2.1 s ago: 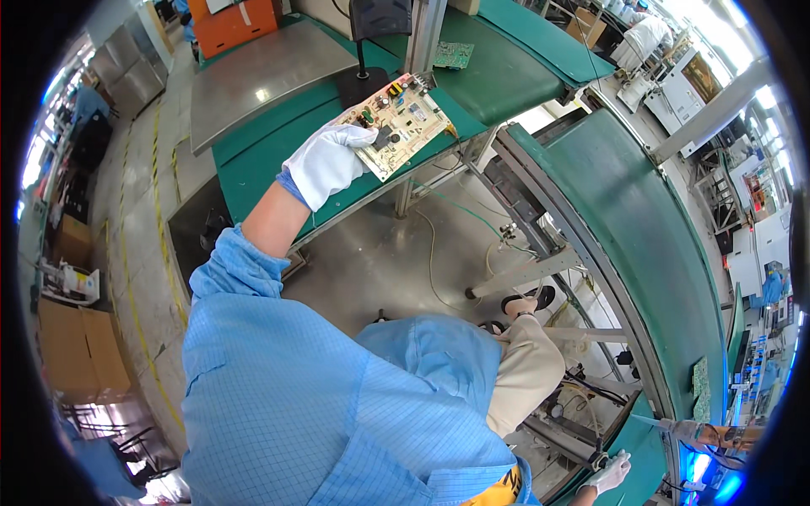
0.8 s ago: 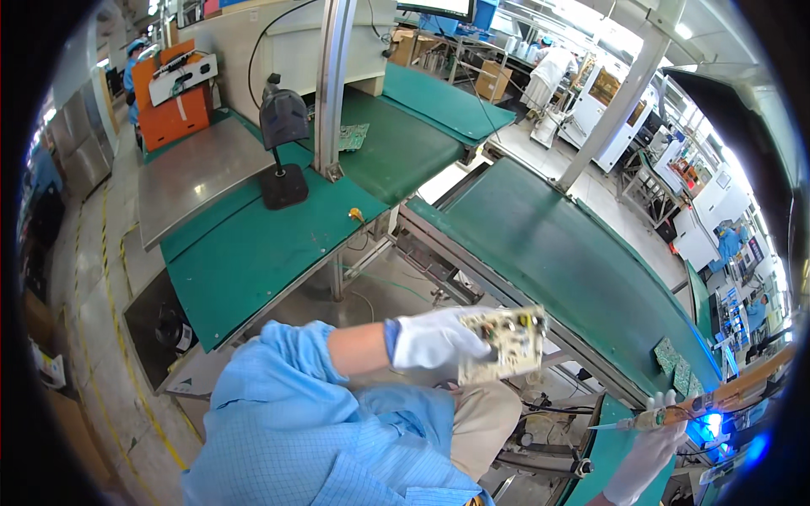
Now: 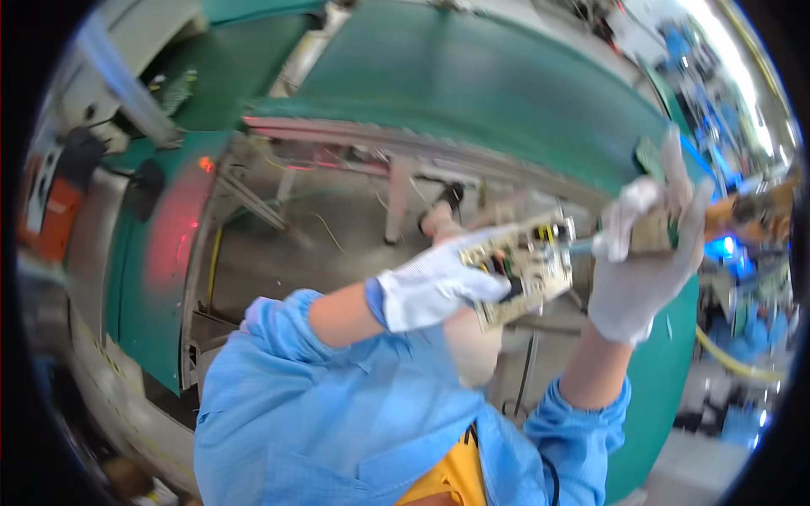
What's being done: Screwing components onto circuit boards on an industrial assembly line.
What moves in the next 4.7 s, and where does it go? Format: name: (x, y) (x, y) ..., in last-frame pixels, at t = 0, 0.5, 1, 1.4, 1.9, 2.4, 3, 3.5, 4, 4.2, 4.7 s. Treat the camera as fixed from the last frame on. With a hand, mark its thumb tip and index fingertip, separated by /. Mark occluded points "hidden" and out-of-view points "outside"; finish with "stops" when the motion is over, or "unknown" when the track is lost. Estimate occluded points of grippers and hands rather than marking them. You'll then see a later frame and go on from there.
cream and green circuit board: (519, 269) (536, 300) (533, 301) (526, 293) (521, 306) (514, 304) (509, 304) (501, 289) (499, 287) (498, 289) (477, 245)
orange glue dispenser with blue nozzle: (658, 231) (660, 259) (659, 266) (665, 266) (658, 258) (660, 260) (656, 263) (659, 268) (653, 268) (655, 270) (666, 261)
left hand: (510, 291)/(531, 243) (521, 313)/(535, 275) (520, 315)/(537, 276) (511, 308)/(526, 271) (508, 306)/(521, 273) (494, 297)/(512, 270) (492, 287)/(508, 270) (477, 260)/(498, 257) (466, 253)/(494, 253) (466, 258)/(492, 257) (450, 262)/(469, 232)
right hand: (698, 199)/(660, 141) (707, 230)/(655, 159) (701, 233)/(655, 164) (714, 246)/(662, 163) (680, 248)/(692, 190) (707, 235)/(666, 166) (705, 236)/(662, 178) (707, 252)/(659, 194) (691, 274)/(660, 206) (694, 269)/(659, 203) (728, 286)/(691, 192)

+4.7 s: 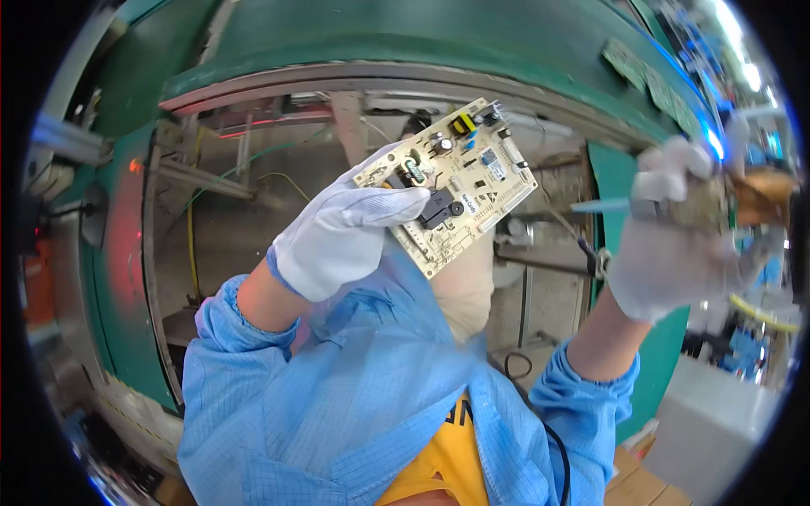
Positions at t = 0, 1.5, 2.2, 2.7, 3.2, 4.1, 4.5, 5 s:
cream and green circuit board: (445, 186) (117, 90) stops
cream and green circuit board: (624, 63) (624, 63) (584, 0) (174, 157) (105, 260) (103, 232) (336, 166) (508, 201)
orange glue dispenser with blue nozzle: (699, 205) (717, 251) (717, 251) (717, 251) (717, 251) (717, 251) (709, 274) (726, 251)
left hand: (411, 216)/(430, 173) (592, 63)/(590, 17) outside/(572, 1) (170, 195)/(176, 137) (112, 280)/(109, 245) (105, 229)/(111, 191) (324, 193)/(347, 139) (498, 234)/(512, 173)
right hand: (767, 248)/(723, 116) (628, 253)/(636, 243) (630, 249)/(634, 242) (640, 230)/(637, 236) (637, 224)/(637, 222) (662, 178)/(638, 161) (741, 211)/(726, 152) (742, 169)/(698, 87)

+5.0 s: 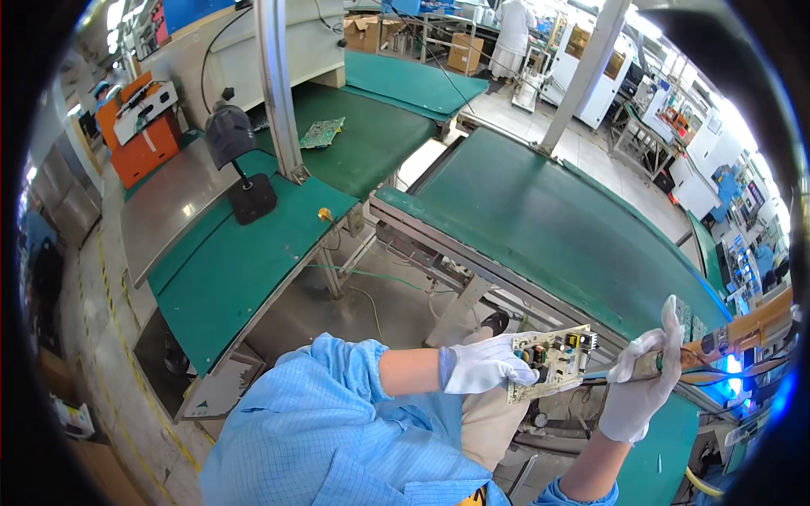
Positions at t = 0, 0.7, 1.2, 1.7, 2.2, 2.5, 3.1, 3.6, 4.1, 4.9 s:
cream and green circuit board: (549, 362) (550, 388) (550, 390) (545, 388) (548, 393) (544, 393) (541, 387) (536, 379) (525, 350) (503, 303)
orange glue dispenser with blue nozzle: (649, 364) (624, 332) (617, 328) (613, 327) (622, 333) (622, 334) (614, 330) (609, 328) (608, 329) (659, 369)
left hand: (538, 378)/(556, 351) (534, 402)/(550, 381) (537, 402)/(552, 384) (527, 400)/(546, 379) (529, 398)/(547, 379) (523, 395)/(540, 379) (522, 384)/(538, 371) (521, 369)/(532, 363) unknown
right hand: (681, 337)/(667, 300) (674, 336)/(660, 297) (677, 333)/(660, 299) (675, 349)/(658, 300) (656, 347)/(672, 312) (667, 358)/(666, 322) (678, 345)/(675, 306) (681, 345)/(657, 309) (674, 345)/(655, 315) (687, 400)/(679, 370)

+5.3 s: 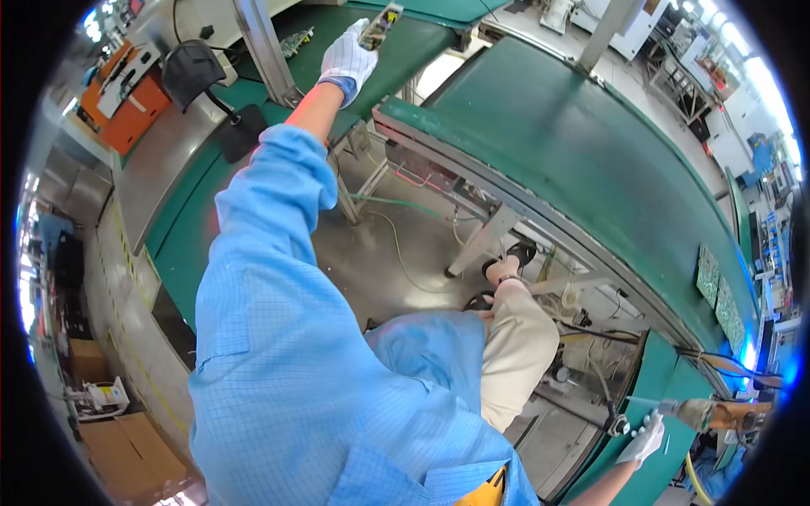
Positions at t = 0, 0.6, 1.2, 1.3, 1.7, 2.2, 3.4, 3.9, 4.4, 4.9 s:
cream and green circuit board: (380, 27) (326, 55) stops
cream and green circuit board: (707, 275) (707, 275) (707, 275) (711, 266) (696, 228) (561, 191) (248, 147) (262, 137) (520, 279) (572, 352)
orange glue dispenser with blue nozzle: (696, 412) (696, 412) (696, 412) (696, 412) (696, 412) (696, 412) (696, 412) (696, 412) (704, 395) (703, 394)
left hand: (371, 48)/(364, 26) (518, 96)/(512, 52) (701, 317)/(715, 282) (703, 309)/(711, 279) (672, 229)/(676, 232) (543, 197)/(559, 180) (231, 162)/(243, 146) (249, 148)/(264, 128) (513, 264)/(531, 258) (564, 347)/(581, 324)
right hand: (661, 414)/(655, 413) (653, 414)/(647, 416) (632, 414)/(634, 418) (635, 411)/(633, 419) (633, 421)/(636, 413) (652, 405)/(648, 411) (659, 396)/(655, 402) (670, 402)/(664, 395) (736, 397)/(747, 356) (737, 360)/(734, 305)

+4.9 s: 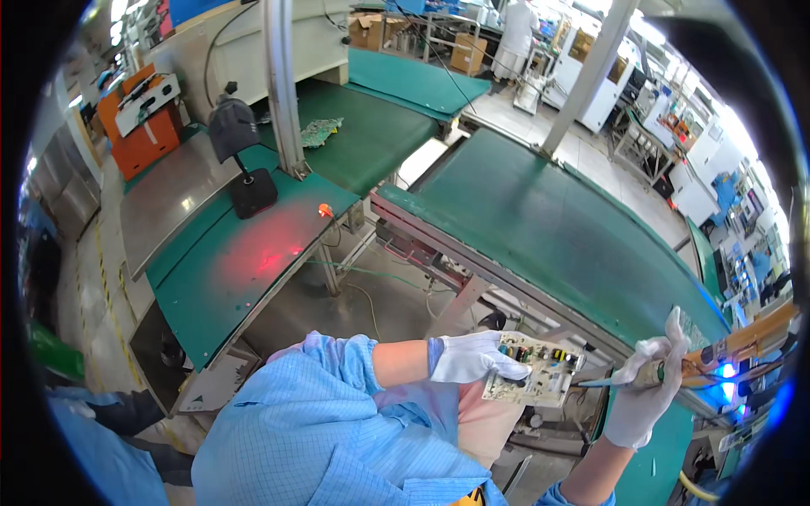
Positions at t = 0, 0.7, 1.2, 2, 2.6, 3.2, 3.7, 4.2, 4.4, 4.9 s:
cream and green circuit board: (533, 371) (553, 389) (551, 390) (545, 392) (542, 393) (542, 389) (537, 378) (532, 378) (534, 377) (490, 223)
orange glue dispenser with blue nozzle: (649, 373) (637, 357) (627, 351) (636, 352) (628, 349) (635, 358) (625, 352) (618, 350) (627, 353) (656, 395)
left hand: (528, 372)/(541, 357) (546, 398)/(559, 377) (547, 400)/(559, 378) (537, 390)/(547, 373) (535, 390)/(544, 374) (530, 388)/(542, 368) (524, 385)/(537, 366) (516, 384)/(531, 365) (517, 381)/(533, 363) (482, 233)/(489, 210)
right hand: (682, 347)/(671, 310) (681, 357)/(659, 314) (679, 340)/(657, 297) (639, 341)/(669, 317) (652, 346)/(670, 314) (636, 353)/(682, 341) (643, 356)/(659, 329) (678, 376)/(667, 332) (698, 382)/(689, 329) (693, 388)/(678, 355)

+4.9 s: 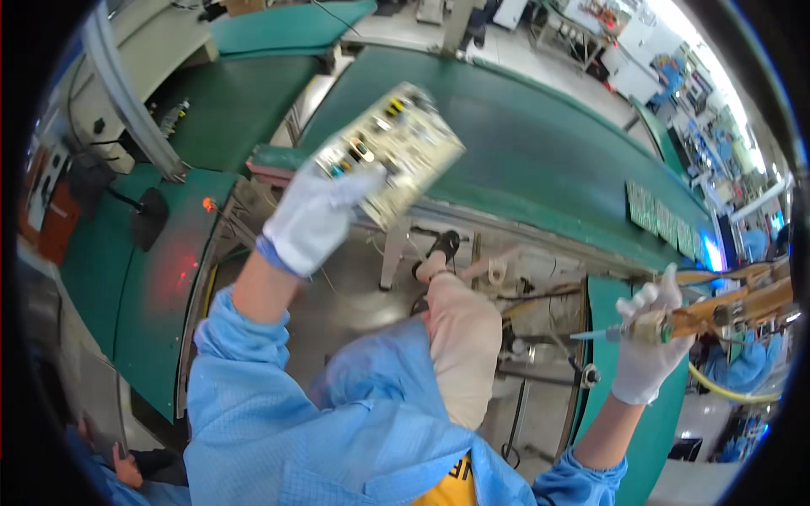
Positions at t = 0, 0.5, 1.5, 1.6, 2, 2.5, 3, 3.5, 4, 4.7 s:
cream and green circuit board: (390, 154) (217, 93) (206, 110) stops
cream and green circuit board: (642, 206) (642, 206) (642, 206) (641, 206) (641, 206) (554, 155) (243, 248) (152, 250) (142, 231) (173, 241)
left hand: (381, 170)/(386, 138) (220, 110)/(207, 92) (615, 199)/(623, 158) (628, 224)/(639, 183) (618, 211)/(631, 194) (507, 160)/(520, 141) (239, 268)/(247, 219) (156, 265)/(163, 241) (135, 247)/(139, 226) (170, 232)/(180, 210)
right hand: (691, 304)/(663, 263) (634, 340)/(630, 338) (617, 337)/(613, 347) (616, 340)/(612, 349) (616, 337)/(613, 346) (621, 332)/(616, 342) (626, 327)/(624, 335) (630, 323)/(629, 328) (630, 323)/(629, 329) (623, 250)/(611, 232)

